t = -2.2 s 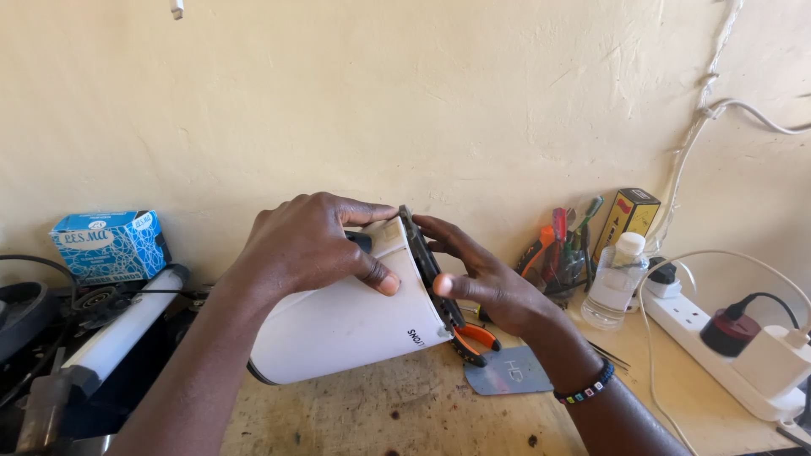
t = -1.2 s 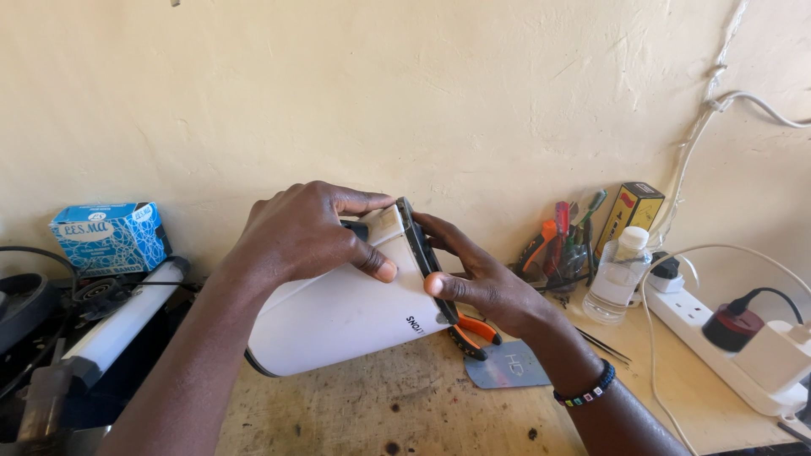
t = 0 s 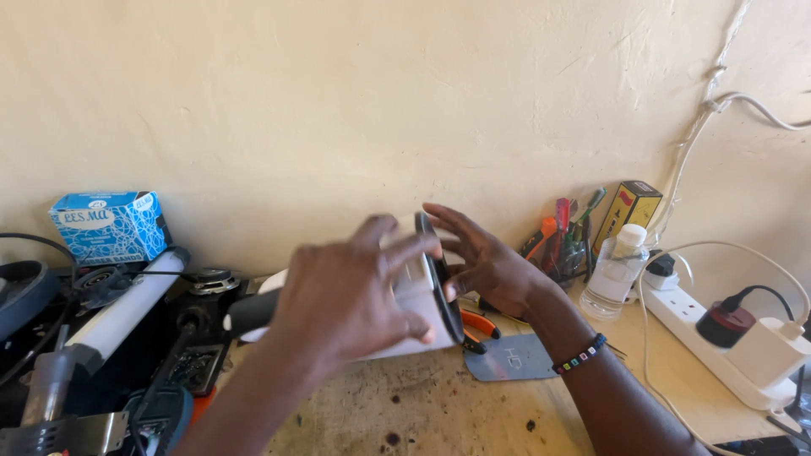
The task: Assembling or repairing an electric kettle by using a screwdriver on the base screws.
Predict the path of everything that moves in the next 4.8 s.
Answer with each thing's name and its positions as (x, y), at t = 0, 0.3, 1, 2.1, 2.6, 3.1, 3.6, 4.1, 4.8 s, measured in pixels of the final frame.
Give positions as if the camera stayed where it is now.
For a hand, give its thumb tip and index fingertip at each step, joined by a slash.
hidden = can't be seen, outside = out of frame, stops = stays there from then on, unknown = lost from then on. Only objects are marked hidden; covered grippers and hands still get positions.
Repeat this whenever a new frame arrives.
white electric kettle with grey base: (374, 304) (338, 288) (337, 318) (314, 319) (315, 320) (324, 326) (339, 325) stops
left hand: (432, 337)/(439, 241) (454, 337)/(425, 303) (379, 313)/(389, 248) (292, 296)/(288, 237) (282, 296)/(286, 235) (299, 289)/(303, 241) (341, 277)/(354, 236) (334, 279)/(349, 239) (338, 286)/(354, 244)
right hand: (444, 292)/(426, 209) (419, 296)/(408, 242) (412, 295)/(391, 267) (355, 250)/(331, 228) (358, 243)/(331, 230) (371, 255)/(348, 236) (463, 264)/(457, 274) (576, 312)/(567, 287) (574, 301)/(572, 298)

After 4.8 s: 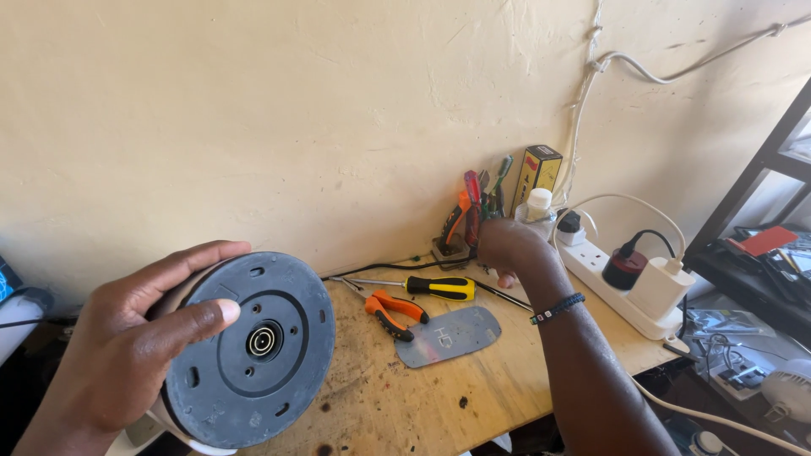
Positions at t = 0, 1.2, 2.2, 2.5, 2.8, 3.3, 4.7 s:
left hand: (226, 306)/(246, 254) (232, 308)/(249, 258) (235, 307)/(253, 255) (240, 307)/(257, 257) (240, 301)/(260, 247) (248, 298)/(266, 245) (258, 290)/(293, 277)
right hand: (500, 270)/(499, 267) (484, 254)/(469, 259) (474, 280)/(474, 275) (464, 264)/(462, 269) (376, 245)/(373, 245) (284, 310)/(277, 298) (286, 295)/(293, 288)

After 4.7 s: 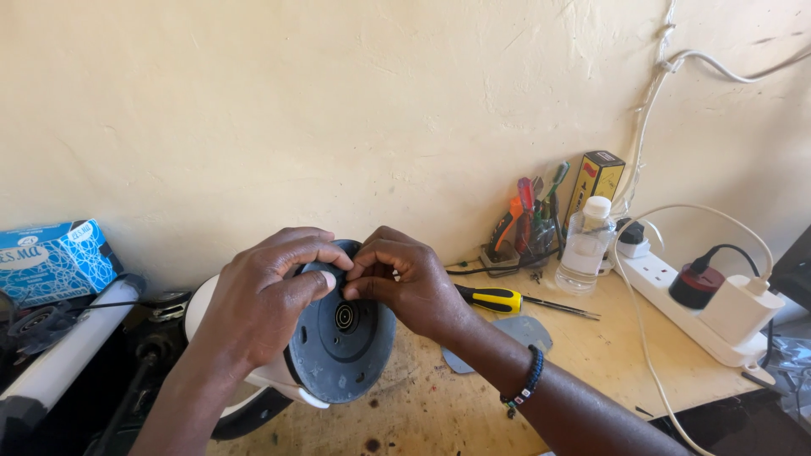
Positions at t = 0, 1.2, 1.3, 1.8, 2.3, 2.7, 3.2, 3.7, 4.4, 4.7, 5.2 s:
yellow and black screwdriver: (484, 298) (484, 298) (484, 298) (484, 298) (484, 298) (484, 298) (463, 227) (525, 207) (538, 227) (529, 229) (526, 228)
left hand: (319, 281)/(349, 272) (323, 280)/(347, 271) (323, 281)/(349, 271) (324, 282)/(350, 271) (324, 284)/(351, 271) (327, 280)/(354, 271) (333, 281)/(361, 269) (361, 270)/(382, 254) (386, 263)/(381, 231) (386, 261)/(377, 230) (383, 260)/(387, 231)
right hand: (342, 288)/(349, 281) (342, 290)/(343, 286) (342, 287)/(344, 287) (345, 293)/(347, 285) (343, 286)/(357, 295) (462, 264)/(448, 267) (471, 233)/(471, 219) (542, 160)/(551, 166) (547, 193)/(555, 197) (542, 195)/(549, 199) (525, 191)/(535, 194)

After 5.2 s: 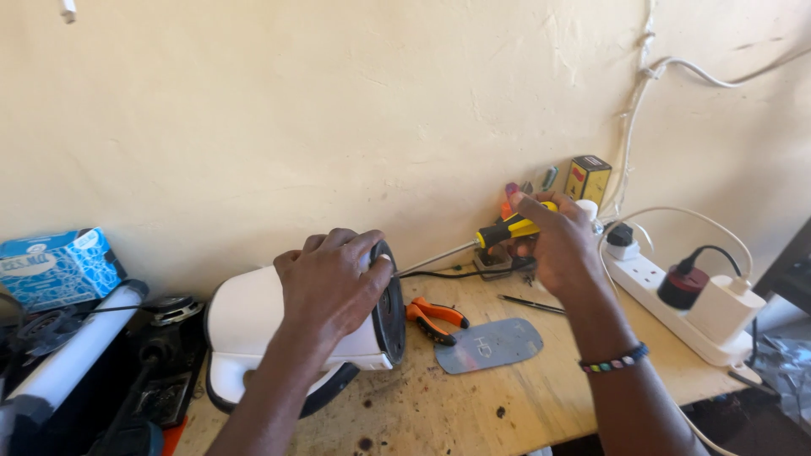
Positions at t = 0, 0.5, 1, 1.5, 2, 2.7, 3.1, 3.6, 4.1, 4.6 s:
yellow and black screwdriver: (507, 229) (504, 244) (499, 238) (502, 248) (500, 236) (495, 231) (487, 225) (486, 218) (485, 224) (486, 225)
left hand: (373, 263)/(378, 235) (365, 262)/(377, 249) (378, 250)/(374, 242) (377, 251)/(374, 245) (377, 251)/(371, 240) (375, 253)/(369, 246) (375, 252)/(367, 243) (380, 250)/(371, 248) stops
right hand: (510, 194)/(521, 198) (516, 233)/(518, 225) (535, 226)/(532, 213) (528, 203)/(513, 235) (539, 215)/(523, 209) (540, 212)/(521, 192) (517, 219)/(496, 208) (505, 172)/(503, 200) (496, 179)/(502, 211) (509, 218)/(494, 203)

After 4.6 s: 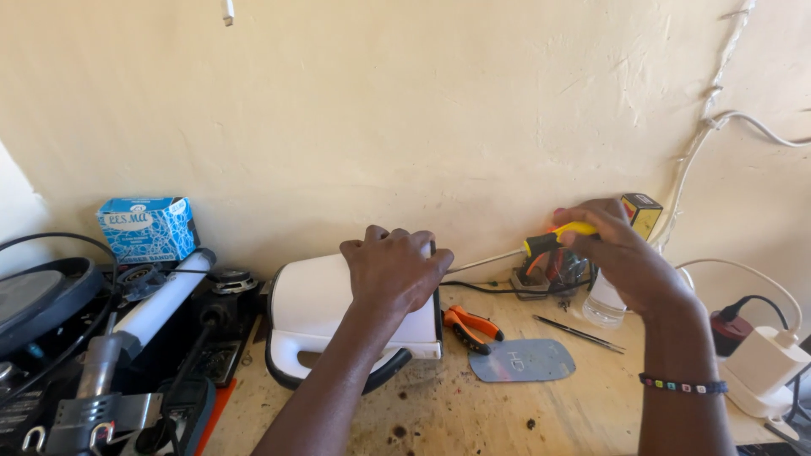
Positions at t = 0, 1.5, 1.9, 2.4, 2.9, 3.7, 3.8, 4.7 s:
yellow and black screwdriver: (550, 241) (553, 261) (554, 256) (550, 251) (553, 254) (551, 256) (552, 260) (547, 253)
right hand: (565, 238)/(550, 223) (574, 239)/(558, 252) (576, 235)/(564, 239) (570, 245)/(557, 239) (569, 244)/(558, 241) (568, 245)/(556, 245) (574, 229)/(555, 248) (571, 237)/(559, 239)

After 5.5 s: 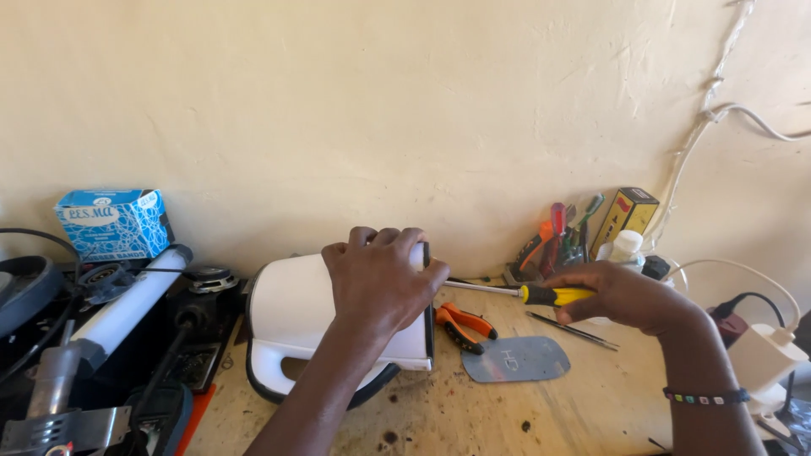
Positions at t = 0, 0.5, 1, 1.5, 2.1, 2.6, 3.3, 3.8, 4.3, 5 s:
yellow and black screwdriver: (547, 295) (554, 350) (554, 350) (554, 350) (554, 350) (554, 350) (554, 350) (554, 350) (554, 350) (544, 299)
small dark screw: hidden hidden hidden hidden (437, 280) (393, 324) hidden hidden hidden hidden
left hand: (436, 262)/(421, 240) (423, 267)/(412, 252) (421, 273)/(412, 258) (415, 250)/(398, 245) (387, 241)/(387, 253) (385, 238)/(376, 250) (386, 231)/(356, 240) (386, 232)/(352, 237) (441, 257)/(412, 266) (449, 243)/(407, 246)
right hand: (557, 318)/(540, 289) (576, 277)/(558, 271) (556, 295)/(560, 301) (530, 291)/(535, 288) (448, 273)/(443, 263) (394, 324)/(391, 313) (381, 323)/(382, 321) (385, 320)/(389, 314) (477, 320)/(468, 307) (529, 317)/(511, 290)

